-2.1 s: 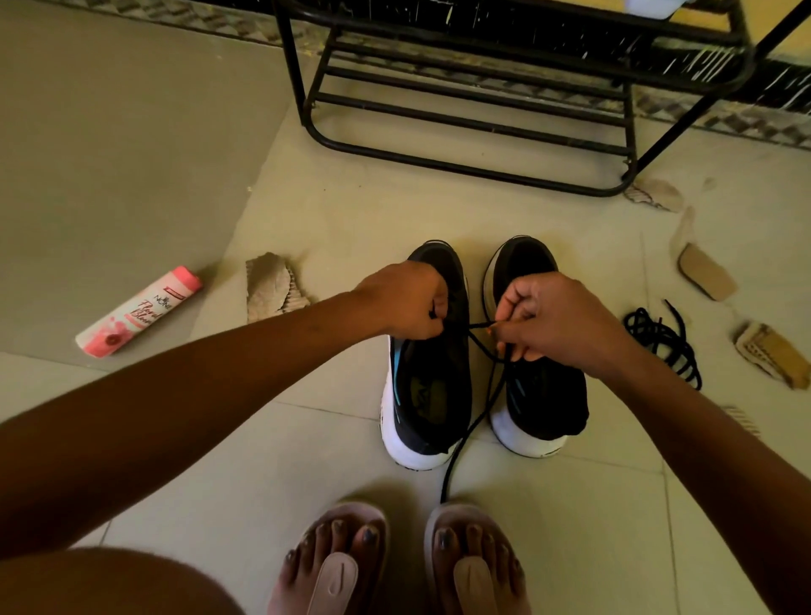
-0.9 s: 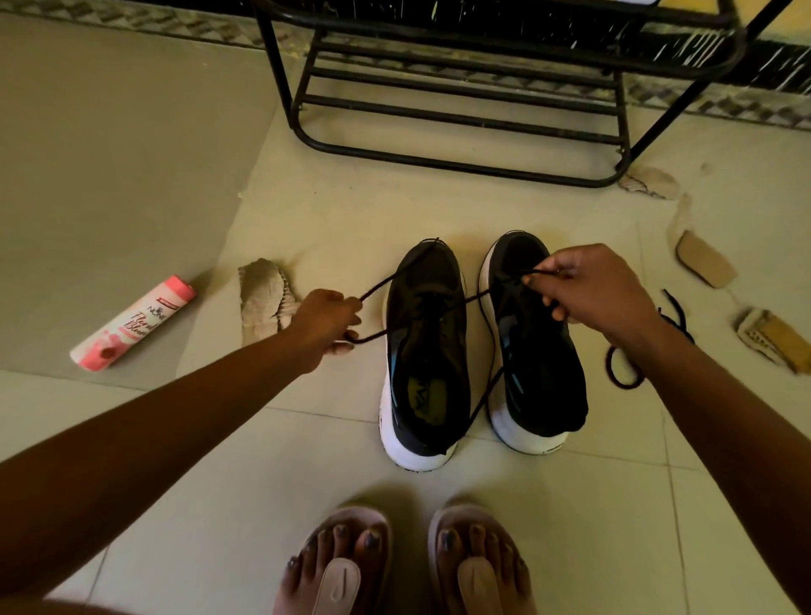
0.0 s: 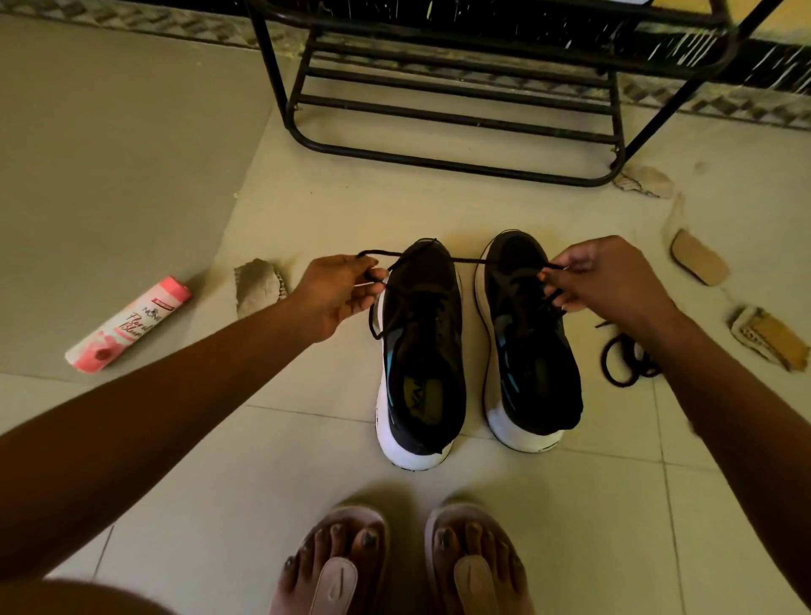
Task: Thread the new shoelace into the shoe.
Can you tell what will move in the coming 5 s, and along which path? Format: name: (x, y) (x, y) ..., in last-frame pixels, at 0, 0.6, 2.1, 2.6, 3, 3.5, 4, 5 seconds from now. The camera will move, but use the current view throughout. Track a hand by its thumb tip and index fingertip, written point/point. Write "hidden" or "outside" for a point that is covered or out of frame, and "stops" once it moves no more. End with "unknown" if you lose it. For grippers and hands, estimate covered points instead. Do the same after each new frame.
black shoelace: (446, 269) (461, 285) (444, 291) (372, 331) (414, 309) (398, 320) (381, 315) (379, 294)
left hand: (372, 259)/(379, 263) (435, 331)/(435, 310) (400, 274)/(414, 279) (268, 371)/(268, 379) (432, 329)/(417, 315) (391, 343)/(399, 334) (375, 312)/(390, 311) (374, 238)/(383, 255)
right hand: (540, 271)/(540, 273) (458, 309)/(465, 293) (437, 358)/(442, 314) (439, 353)/(445, 319) (437, 355)/(445, 321) (438, 353)/(446, 319) (441, 355)/(447, 316) (426, 347)/(440, 320)

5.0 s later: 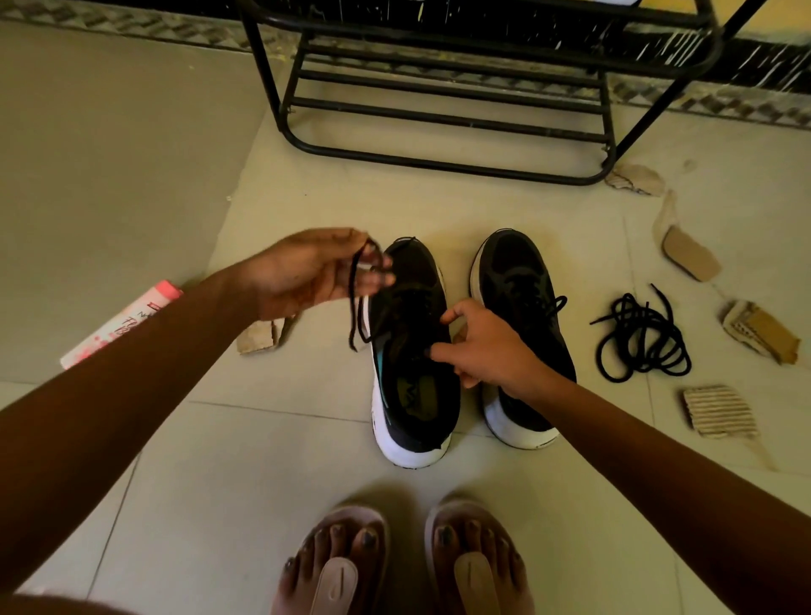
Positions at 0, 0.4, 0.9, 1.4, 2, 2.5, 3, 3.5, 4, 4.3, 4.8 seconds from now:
black shoelace: (374, 294) (445, 274) (445, 274) (407, 283) (460, 308) (460, 299) (467, 271) (462, 250) (442, 251) (445, 267) (457, 266)
left hand: (369, 239)/(378, 256) (427, 202)/(444, 197) (390, 324)/(384, 330) (387, 266)/(367, 287) (424, 168)/(451, 191) (417, 315)/(421, 320) (436, 327)/(445, 325) (454, 262)/(455, 199) (388, 216)/(403, 215) (391, 238)/(386, 202) (420, 345)/(417, 324)
right hand: (422, 347)/(435, 320) (451, 252)/(444, 263) (451, 302)/(461, 282) (437, 331)/(429, 313) (435, 332)/(432, 323) (473, 277)/(469, 272) (544, 213)/(514, 211) (481, 242)/(490, 228) (471, 283)/(462, 298) (463, 304)/(462, 321) (453, 283)/(433, 304)

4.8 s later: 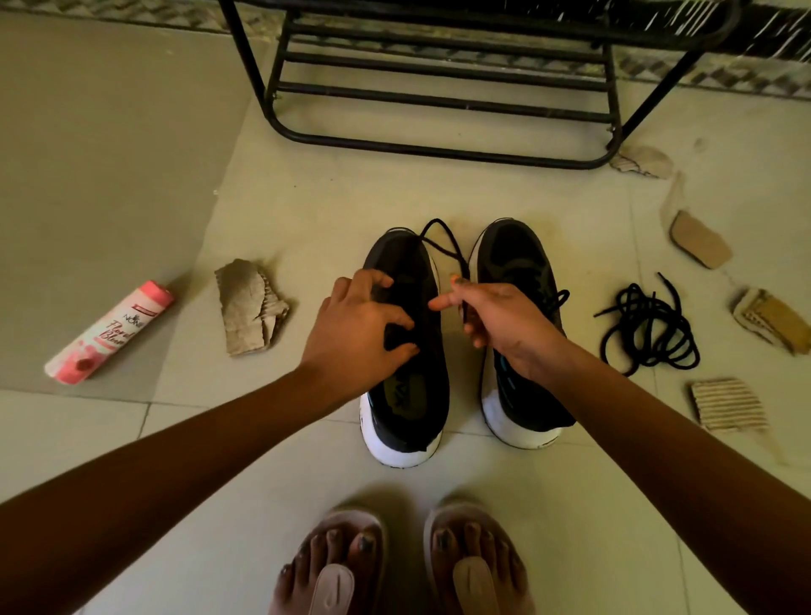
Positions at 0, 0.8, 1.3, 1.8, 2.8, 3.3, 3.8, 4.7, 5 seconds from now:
black shoelace: (452, 260) (442, 268) (442, 267) (441, 269) (425, 210) (400, 268) (392, 275) (393, 296) (380, 329)
left hand: (415, 344)/(411, 321) (409, 328)/(415, 316) (407, 327)/(418, 315) (404, 329)/(417, 317) (405, 271)/(415, 261) (376, 279)/(379, 266) (374, 287)/(375, 275) (381, 270)/(396, 264) (406, 308)/(408, 251)
right hand: (449, 278)/(428, 301) (429, 313)/(438, 299) (422, 315)/(445, 299) (421, 319)/(451, 303) (497, 165)/(516, 137) (412, 296)/(386, 286) (407, 305)/(380, 285) (385, 339)/(376, 343) (340, 456)/(323, 414)

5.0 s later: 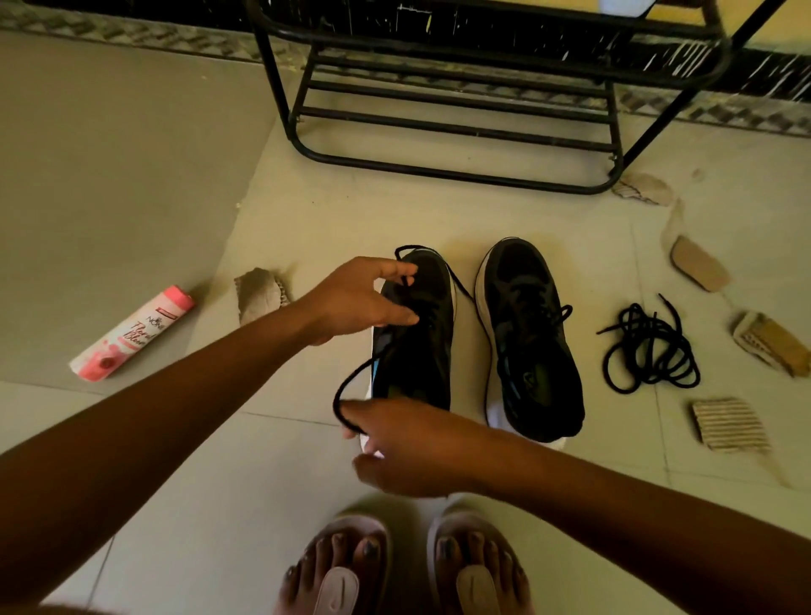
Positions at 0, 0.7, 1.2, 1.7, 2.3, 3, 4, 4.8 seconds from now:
black shoelace: (393, 336) (392, 334) (401, 303) (381, 317) (410, 328) (430, 338) stops
left hand: (418, 317)/(420, 264) (393, 349)/(411, 281) (381, 157)/(408, 147) (359, 191)/(371, 169) (413, 323)/(428, 304) (428, 330)/(441, 323) (422, 323)/(430, 320) (422, 329)/(414, 324)
right hand: (351, 456)/(335, 416) (416, 349)/(434, 353) (415, 374)/(433, 337) (440, 355)/(435, 340) (437, 348)/(432, 340) (444, 348)/(432, 337) (434, 352)/(432, 329) (441, 345)/(434, 336)

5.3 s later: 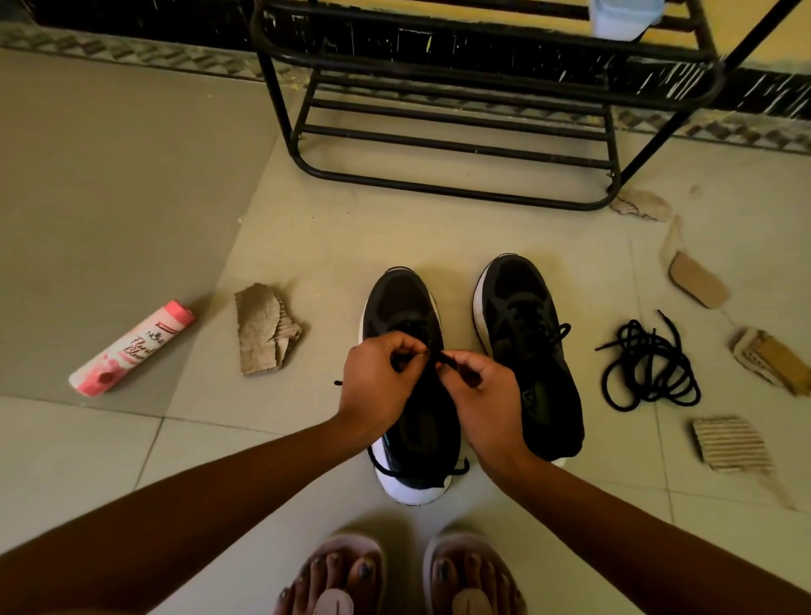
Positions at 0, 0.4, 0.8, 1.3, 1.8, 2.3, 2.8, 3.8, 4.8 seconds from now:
black shoelace: (430, 360) (430, 357) (428, 357) (441, 354) (449, 352) (473, 340) (430, 358) (423, 366) (425, 363)
left hand: (423, 350)/(430, 345) (423, 351)/(430, 347) (419, 352)/(417, 340) (433, 355)/(433, 347) (429, 375)/(405, 367) (435, 382)/(418, 367) (420, 383)/(406, 380) (388, 351)/(388, 358) (397, 357)/(403, 332)
right hand: (442, 362)/(434, 350) (439, 360)/(433, 342) (442, 356)/(428, 347) (461, 349)/(452, 359) (499, 308)/(487, 313) (662, 227)/(651, 209) (450, 343)/(442, 347) (442, 364)/(438, 356) (453, 352)/(444, 362)

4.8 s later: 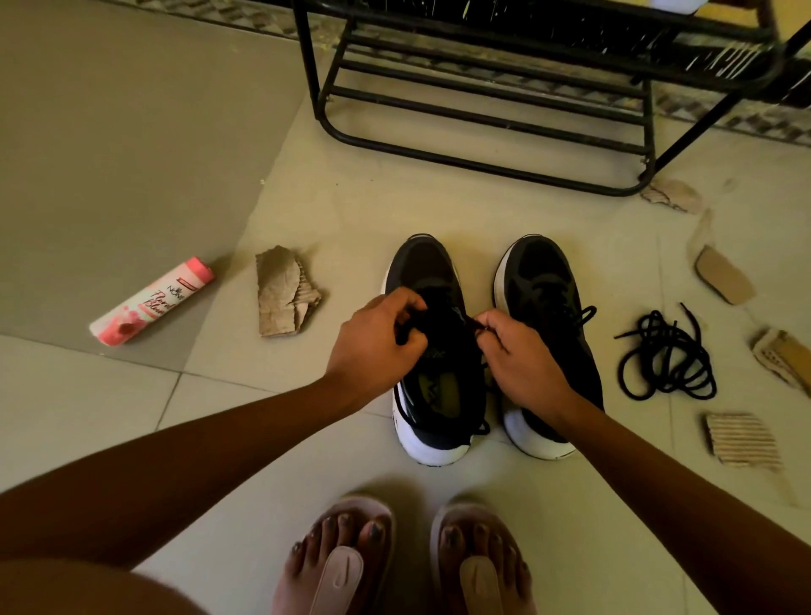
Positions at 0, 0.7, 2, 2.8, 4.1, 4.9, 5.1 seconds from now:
black shoelace: (446, 336) (445, 341) (440, 337) (448, 338) (432, 336) (443, 315) (457, 312)
left hand: (419, 328)/(427, 303) (441, 323)/(418, 319) (427, 330)/(417, 314) (440, 319)/(438, 316) (430, 290)/(433, 277) (430, 322)/(442, 287) (471, 344)/(460, 305)
right hand: (475, 327)/(466, 336) (462, 323)/(458, 329) (451, 349)/(457, 315) (451, 352)/(459, 328) (453, 355)/(458, 332) (448, 314)/(458, 326) (460, 298)/(462, 313)

